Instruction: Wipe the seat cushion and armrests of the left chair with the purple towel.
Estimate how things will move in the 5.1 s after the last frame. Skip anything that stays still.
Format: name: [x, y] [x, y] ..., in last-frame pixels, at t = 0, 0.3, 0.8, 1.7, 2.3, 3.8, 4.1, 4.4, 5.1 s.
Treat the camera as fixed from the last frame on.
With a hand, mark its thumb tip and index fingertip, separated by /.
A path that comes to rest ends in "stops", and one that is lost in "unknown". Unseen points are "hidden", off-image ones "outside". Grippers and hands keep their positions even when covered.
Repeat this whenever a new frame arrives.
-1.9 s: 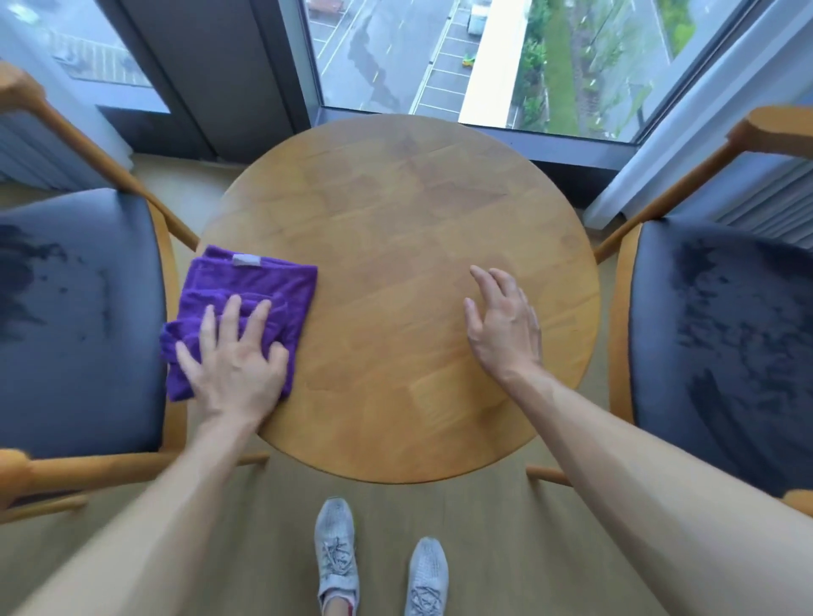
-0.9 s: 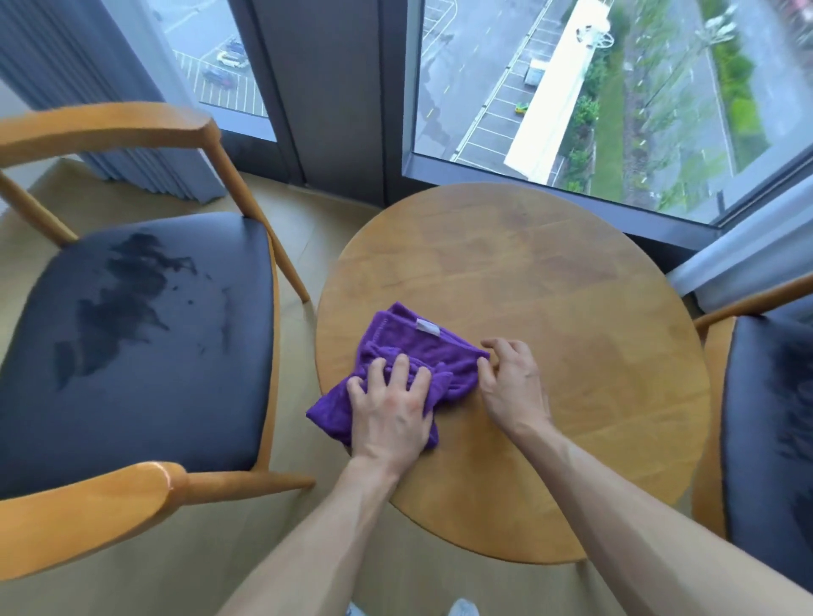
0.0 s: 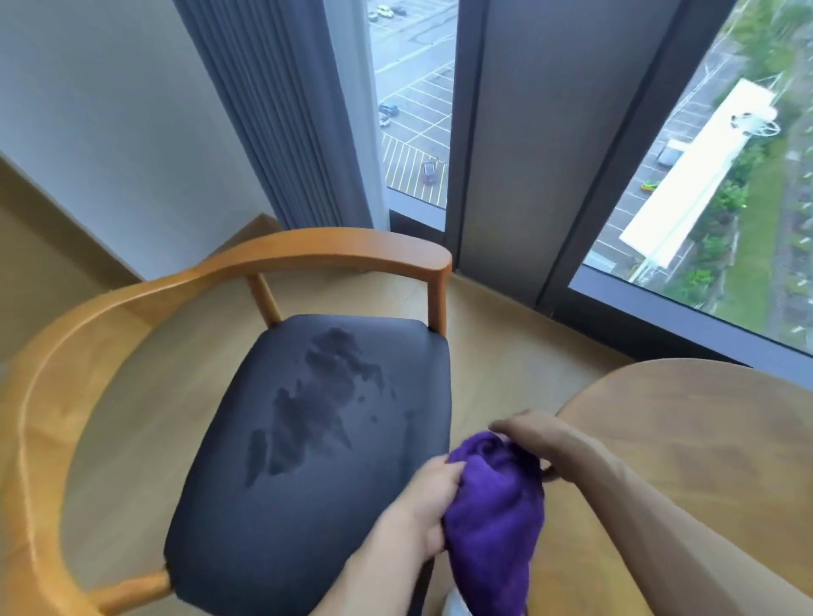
purple towel: [493, 514] [330, 399] [299, 373] [318, 320] [326, 323] [248, 372] [411, 393] [333, 395] [368, 483]
left hand: [489, 480]/[506, 472] [309, 357]/[329, 357] [335, 378]/[318, 364] [340, 322]/[332, 313] [338, 325]/[338, 316] [251, 375]/[240, 358] [434, 422]/[435, 403] [328, 417]/[338, 397] [347, 511]/[368, 492]
right hand: [494, 431]/[497, 443] [397, 344]/[389, 348] [349, 372]/[346, 362] [384, 388]/[380, 354] [403, 382]/[398, 356] [436, 368]/[432, 355] [436, 351]/[420, 370] [417, 372]/[418, 393] [380, 399]/[387, 396]

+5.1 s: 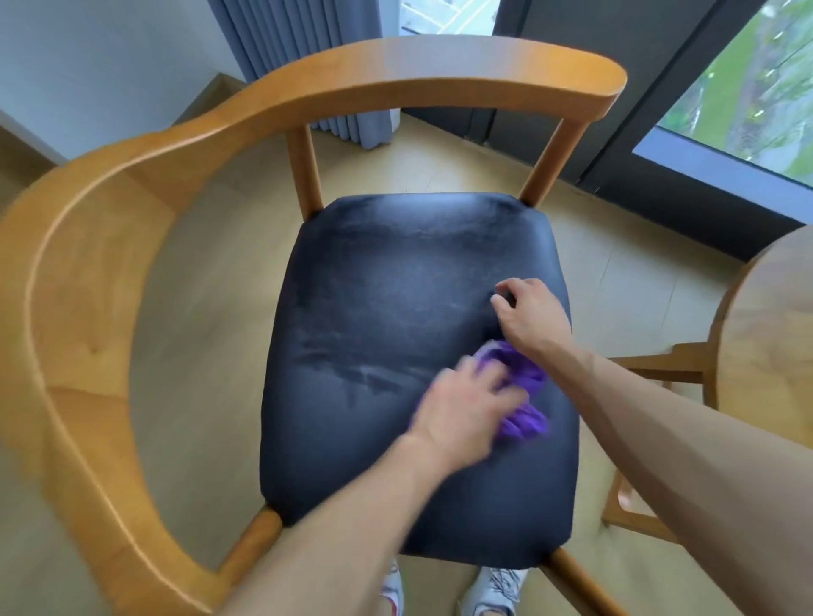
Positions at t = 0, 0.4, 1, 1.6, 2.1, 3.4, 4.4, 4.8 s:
purple towel: [506, 391] [309, 292] [437, 382] [234, 417] [323, 449] [551, 405] [533, 226] [553, 286]
left hand: [485, 424]/[507, 401] [302, 315]/[312, 270] [470, 427]/[466, 384] [266, 433]/[254, 391] [360, 474]/[352, 436] [496, 349]/[491, 326] [496, 373]/[482, 327] [499, 365]/[481, 333]
right hand: [499, 293]/[496, 289] [495, 327]/[492, 302] [495, 333]/[488, 306] [476, 371]/[472, 337] [441, 391]/[450, 336] [545, 422]/[571, 365] [525, 212]/[547, 211] [551, 278]/[570, 278]

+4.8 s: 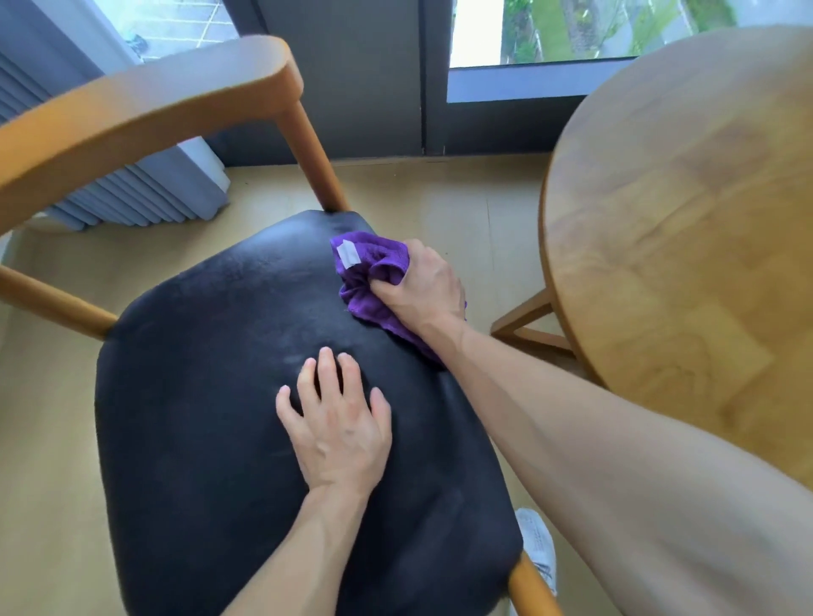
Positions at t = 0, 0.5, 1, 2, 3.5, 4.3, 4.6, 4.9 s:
purple towel: [384, 282] [474, 426] [474, 474] [388, 486] [297, 272] [300, 535] [388, 537] outside
left hand: [368, 395]/[338, 369] [399, 354]/[380, 323] [382, 330]/[373, 315] [341, 513]/[356, 484] [280, 305]/[295, 279] [280, 592]/[342, 571] [387, 551]/[409, 491] outside
right hand: [374, 277]/[399, 264] [458, 421]/[476, 395] [455, 474]/[477, 423] [414, 339]/[405, 299] [371, 346]/[347, 305] [403, 397]/[388, 359] [413, 400]/[394, 365] [421, 400]/[408, 368]

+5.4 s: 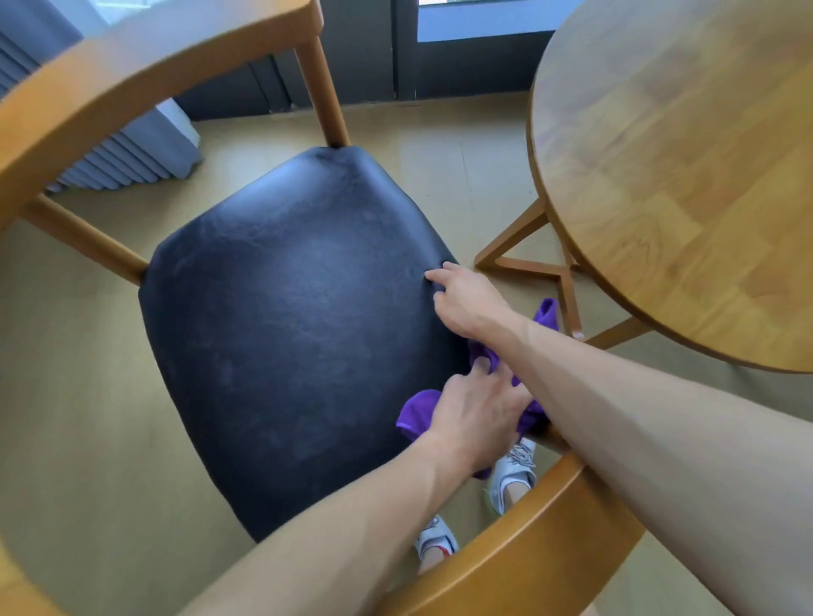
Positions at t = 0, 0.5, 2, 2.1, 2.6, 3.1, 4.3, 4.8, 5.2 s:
purple towel: [483, 394] [340, 441] [333, 99] [331, 113] [314, 132] [316, 93] [78, 236] [86, 244] [105, 263]
left hand: [518, 419]/[525, 377] [327, 473]/[327, 433] [328, 50]/[294, 54] [333, 65]/[288, 74] [321, 120]/[292, 89] [306, 100]/[294, 67] [82, 239]/[26, 236] [85, 265]/[51, 240] [131, 285]/[112, 273]
right hand: [446, 291]/[429, 274] [441, 302]/[428, 274] [410, 328]/[428, 297] [404, 315]/[422, 285] [295, 135]/[340, 102] [321, 100]/[329, 27] [87, 233]/[70, 204] [101, 254]/[64, 220] [141, 272]/[114, 246]

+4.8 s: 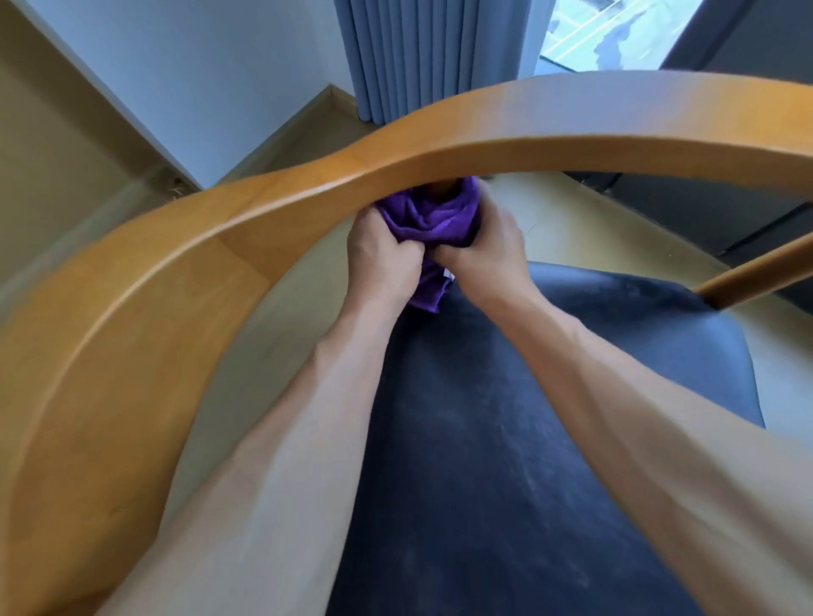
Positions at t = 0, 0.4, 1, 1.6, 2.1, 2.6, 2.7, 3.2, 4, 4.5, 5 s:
purple towel: [429, 229] [418, 248] outside outside [672, 136] outside outside outside [658, 132] [616, 123] [605, 128]
left hand: [411, 243]/[404, 200] [417, 281]/[410, 256] [794, 257]/[812, 207] outside [706, 36]/[662, 63] outside outside outside [715, 177]/[730, 66] [699, 104]/[714, 39] [724, 49]/[686, 71]
right hand: [433, 247]/[440, 200] [439, 280]/[439, 241] outside outside outside outside outside outside outside [719, 102]/[786, 74] [691, 131]/[659, 193]

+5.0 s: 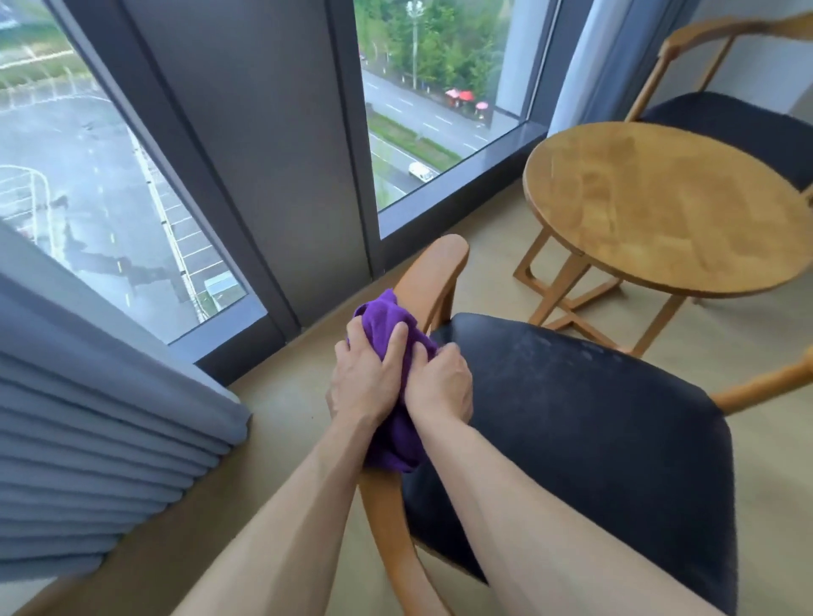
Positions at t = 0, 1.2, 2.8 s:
purple towel: [394, 371] [386, 370] [410, 539]
left hand: [398, 323]/[369, 323] [367, 319]/[361, 313] [428, 613]/[435, 574]
right hand: [422, 340]/[434, 354] [387, 331]/[431, 325] outside

